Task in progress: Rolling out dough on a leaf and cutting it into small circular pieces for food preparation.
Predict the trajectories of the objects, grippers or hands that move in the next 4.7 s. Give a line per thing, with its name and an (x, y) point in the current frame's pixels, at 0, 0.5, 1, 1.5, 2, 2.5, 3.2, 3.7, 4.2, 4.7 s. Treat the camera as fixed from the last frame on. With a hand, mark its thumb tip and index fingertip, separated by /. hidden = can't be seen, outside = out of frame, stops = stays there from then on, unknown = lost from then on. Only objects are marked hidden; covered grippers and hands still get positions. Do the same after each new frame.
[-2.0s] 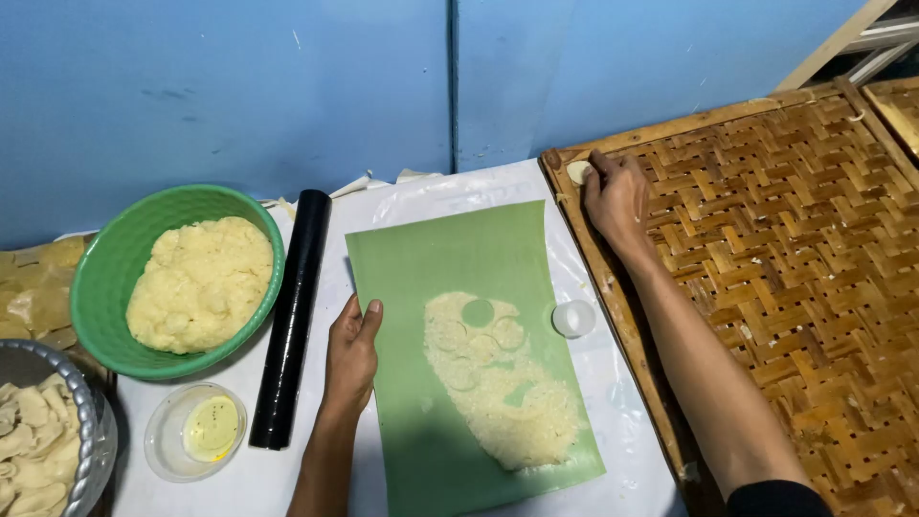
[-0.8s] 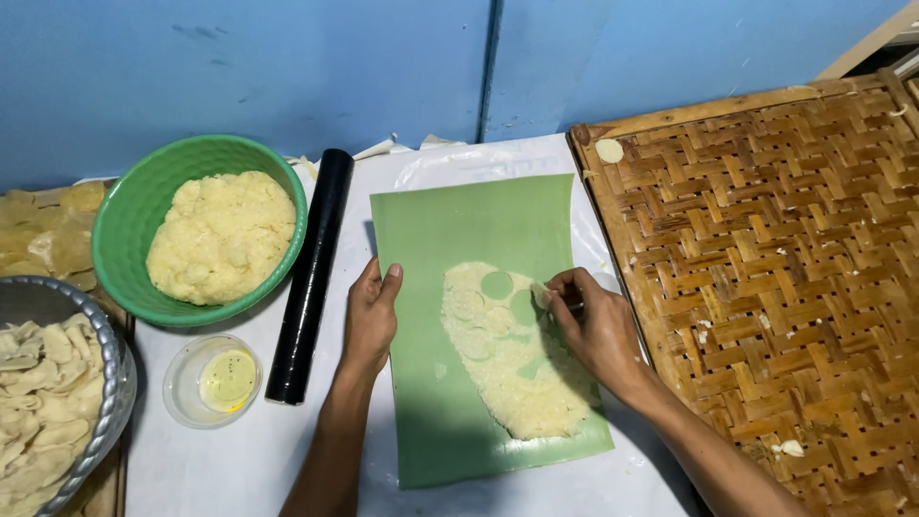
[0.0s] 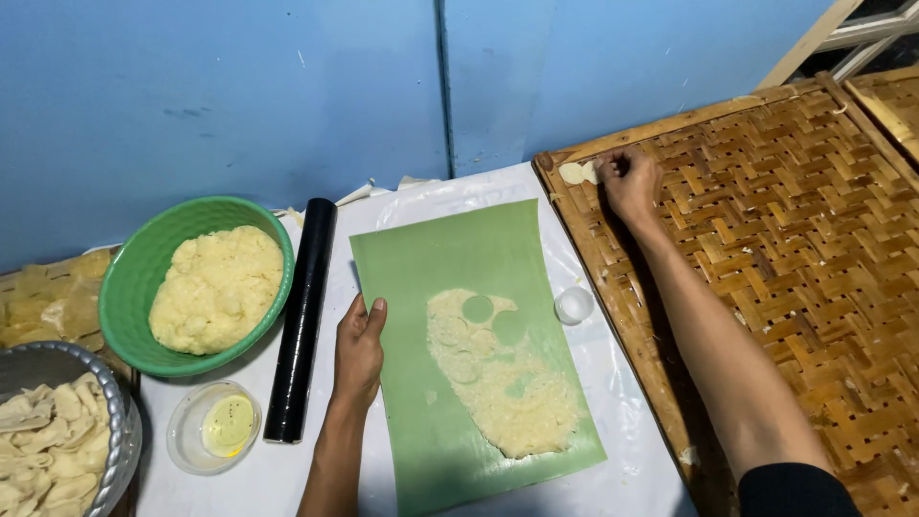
small dough circle: (482, 343) (482, 343) (482, 343) (484, 340) (510, 321) (592, 210) (621, 164) stops
left hand: (379, 301)/(385, 285) (373, 307)/(380, 293) (376, 310)/(375, 290) (378, 309)/(376, 288) (377, 306)/(374, 284) (377, 303)/(377, 285) (378, 302)/(377, 281) stops
right hand: (603, 165)/(603, 164) (603, 162)/(609, 145) (498, 341)/(502, 334) (490, 351)/(493, 339) (519, 326)/(507, 307) (600, 210)/(598, 203) (635, 156)/(642, 139) (464, 334)/(461, 325) (445, 338)/(453, 323) (453, 332)/(452, 296)

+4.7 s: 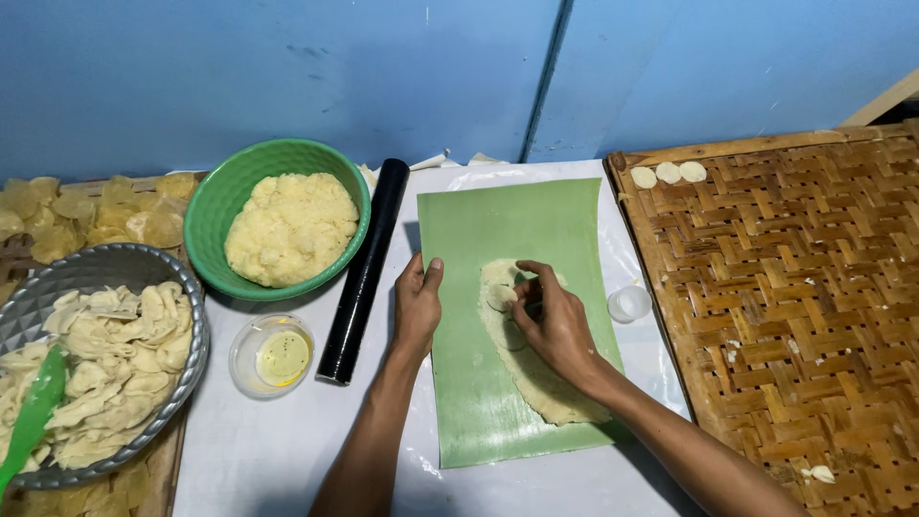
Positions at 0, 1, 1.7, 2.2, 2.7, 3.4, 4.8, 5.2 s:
green banana leaf: (521, 320) (521, 317) (506, 316) (503, 316) (511, 302) stops
flattened dough sheet: (527, 358) (527, 358) (527, 358) (527, 358) (527, 358) (527, 358) (550, 347) (553, 347)
small dough circle: (501, 297) (566, 269) (715, 171) (725, 160) stops
small dough circle: (510, 335) (510, 335) (510, 335) (510, 335) (510, 335) (524, 313) (547, 296) (556, 294)
left hand: (435, 262)/(436, 240) (434, 265)/(433, 246) (442, 257)/(440, 248) (430, 257)/(437, 244) (419, 262)/(419, 245) (423, 265)/(423, 250) (514, 307)/(508, 307) (507, 311)/(504, 310)
right hand: (514, 306)/(520, 271) (579, 283)/(577, 272) (729, 169)/(732, 162) (727, 162)/(745, 150) (540, 320)/(536, 307) (540, 320)/(540, 308) (555, 298)/(559, 281) (569, 290)/(568, 280)

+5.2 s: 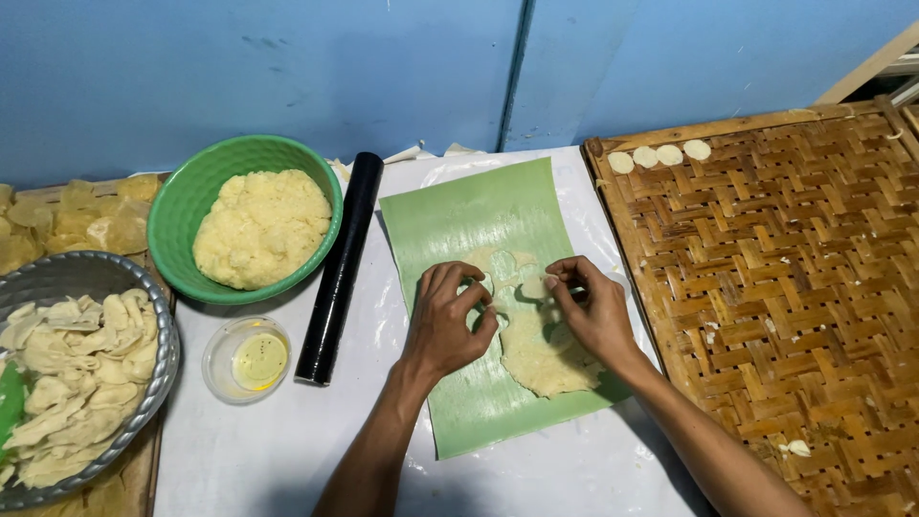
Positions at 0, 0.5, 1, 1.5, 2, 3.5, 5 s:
flattened dough sheet: (534, 342) (538, 334) (538, 334) (538, 334) (538, 334) (519, 332) (513, 357)
small translucent cutter cup: (616, 287) (616, 287) (616, 287) (616, 287) (616, 287) hidden (592, 268)
small dough circle: (536, 289) (621, 247) (695, 172) (716, 148) stops
left hand: (487, 308)/(484, 308) (488, 294)/(481, 279) (472, 276)/(465, 263) (470, 270)/(464, 257) (459, 262)/(458, 267) (459, 367)/(439, 342) (352, 305)/(321, 278)
right hand: (547, 285)/(547, 274) (618, 246)/(619, 241) (722, 166)/(718, 158) (727, 141)/(732, 130) (685, 169)/(699, 149) (557, 352)/(564, 333) (601, 291)/(596, 257)

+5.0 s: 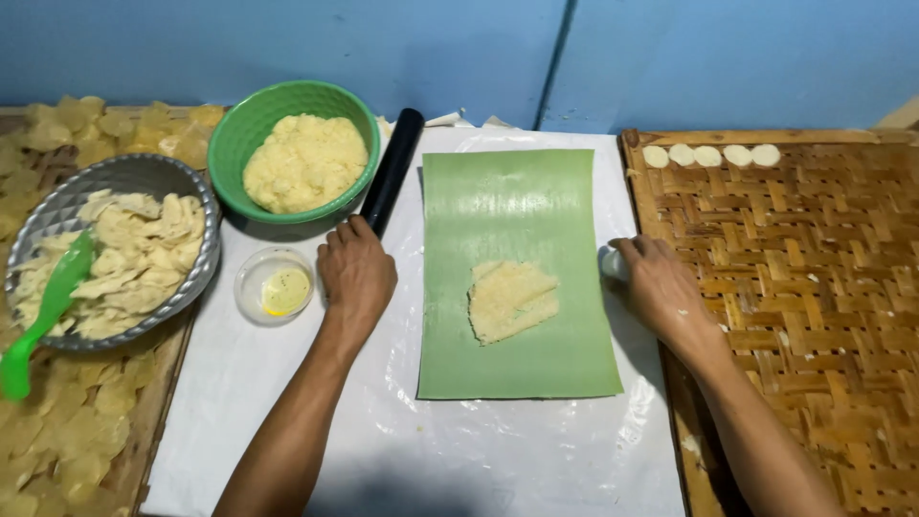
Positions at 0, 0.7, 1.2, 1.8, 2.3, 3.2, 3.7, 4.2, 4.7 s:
green banana leaf: (514, 273) (514, 273) (510, 298) stops
flattened dough sheet: (511, 299) (511, 299) (511, 299) (496, 319) (509, 314) (498, 346) stops
black rolling pin: (376, 208) (426, 219) (461, 303) (453, 291) (446, 282) (477, 315) (479, 289) (486, 313) (477, 292)
left hand: (375, 254)/(351, 224) (417, 286)/(384, 261) (425, 332)/(433, 289) (423, 337)/(419, 304) (426, 324)/(418, 301) (434, 331)/(463, 300) (465, 259)/(443, 217) (467, 340)/(466, 293) (459, 316)/(447, 275)
right hand: (617, 285)/(617, 251) (588, 290)/(603, 258) (521, 442)/(500, 412) (534, 289)/(521, 281) (473, 384)/(478, 331) (521, 321)/(523, 278) (510, 249)/(512, 220) (529, 314)/(535, 262) (530, 287)/(525, 246)

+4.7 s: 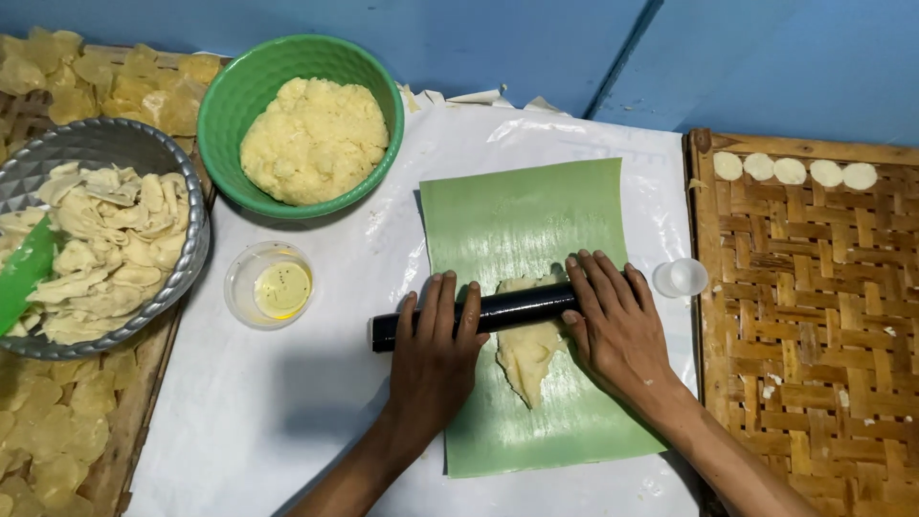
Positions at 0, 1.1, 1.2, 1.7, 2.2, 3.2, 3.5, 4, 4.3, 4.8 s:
green banana leaf: (537, 316) (529, 333) (528, 345) stops
flattened dough sheet: (527, 339) (527, 339) (527, 339) (527, 339) (527, 339) (527, 339) (527, 339) (527, 339) (527, 339) (512, 364)
black rolling pin: (508, 310) (508, 346) (502, 359) (493, 324) (493, 286) (498, 315) (495, 299) (502, 338) (497, 303) (495, 346)
left hand: (483, 330)/(475, 287) (492, 370)/(483, 321) (488, 379)/(483, 334) (492, 335)/(470, 283) (489, 238)/(455, 181) (497, 334)/(472, 274) (503, 293)/(472, 241) (491, 381)/(481, 320) (504, 308)/(474, 245) (439, 365)/(478, 326)
right hand: (570, 308)/(569, 259) (597, 272)/(649, 230) (593, 296)/(631, 248) (542, 326)/(552, 271) (538, 226)/(559, 177) (549, 323)/(563, 268) (550, 287)/(561, 237) (563, 380)/(573, 321) (540, 290)/(549, 243) (512, 307)/(515, 298)

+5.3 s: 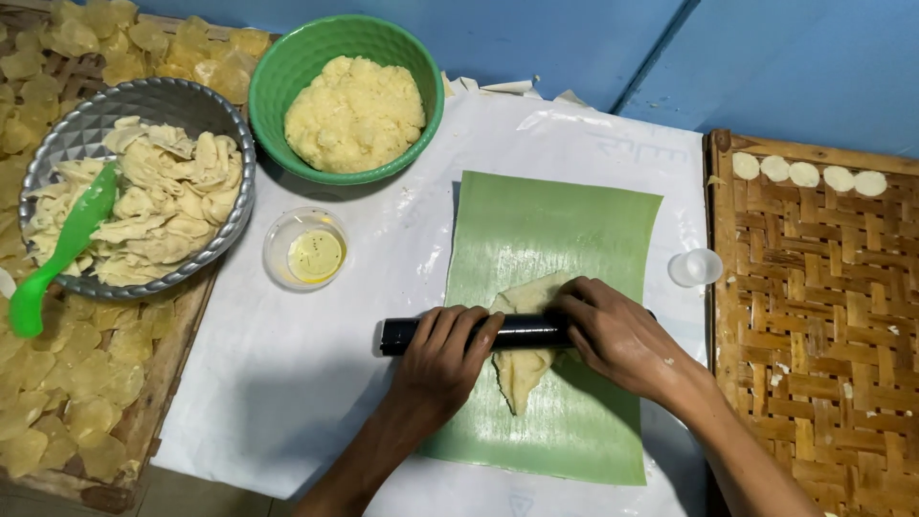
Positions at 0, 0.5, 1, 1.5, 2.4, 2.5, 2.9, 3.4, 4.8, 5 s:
black rolling pin: (518, 330) (523, 320) (524, 298) (523, 278) (527, 268) (526, 269) (532, 327) (533, 272) (541, 311) (542, 340)
left hand: (483, 332)/(498, 314) (496, 327)/(508, 295) (524, 286)/(498, 233) (525, 242)/(500, 195) (530, 213)/(494, 160) (532, 215)/(497, 158) (519, 354)/(505, 297) (535, 230)/(505, 181) (538, 284)/(519, 229) (528, 346)/(511, 289)
right hand: (567, 330)/(546, 309) (567, 326)/(571, 291) (562, 281)/(579, 229) (558, 229)/(578, 185) (569, 237)/(571, 195) (569, 237)/(576, 192) (585, 357)/(599, 303) (582, 234)/(596, 189) (591, 302)/(611, 251) (584, 360)/(607, 308)

